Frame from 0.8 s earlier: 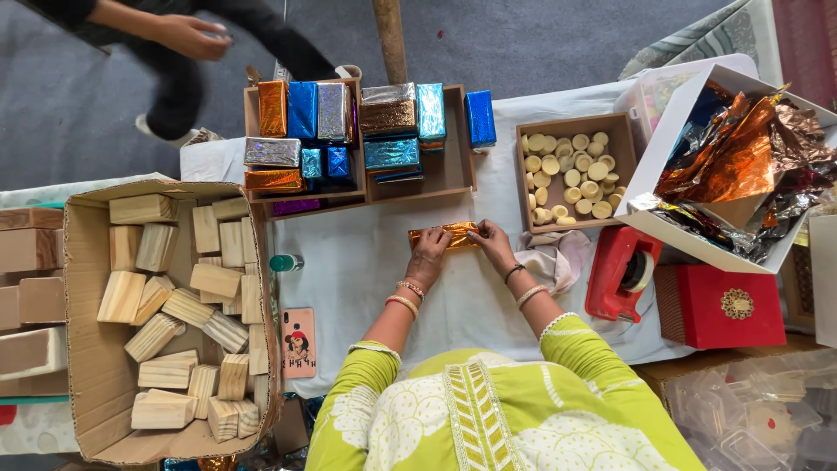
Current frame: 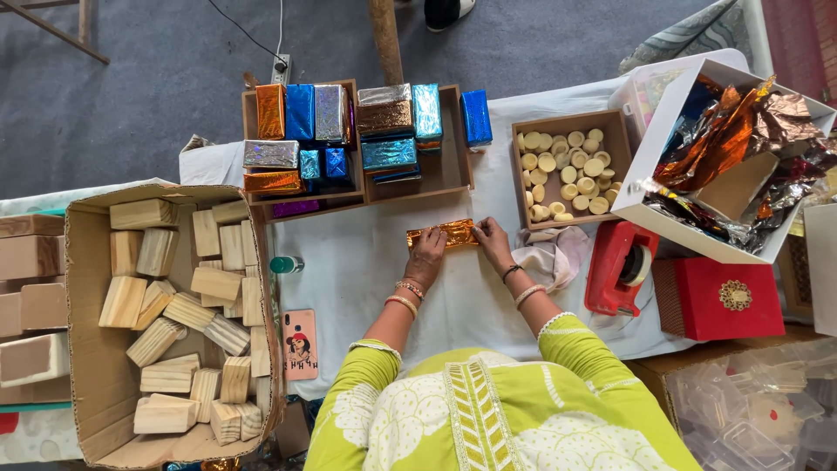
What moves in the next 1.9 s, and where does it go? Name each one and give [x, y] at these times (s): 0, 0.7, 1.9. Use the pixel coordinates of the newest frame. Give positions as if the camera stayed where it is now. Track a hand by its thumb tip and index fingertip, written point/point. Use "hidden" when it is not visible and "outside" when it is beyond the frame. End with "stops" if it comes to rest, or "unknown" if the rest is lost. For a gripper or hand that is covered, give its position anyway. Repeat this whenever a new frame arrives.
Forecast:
right hand: [474, 226]/[477, 228] [645, 287]/[649, 288] [636, 294]/[641, 294]

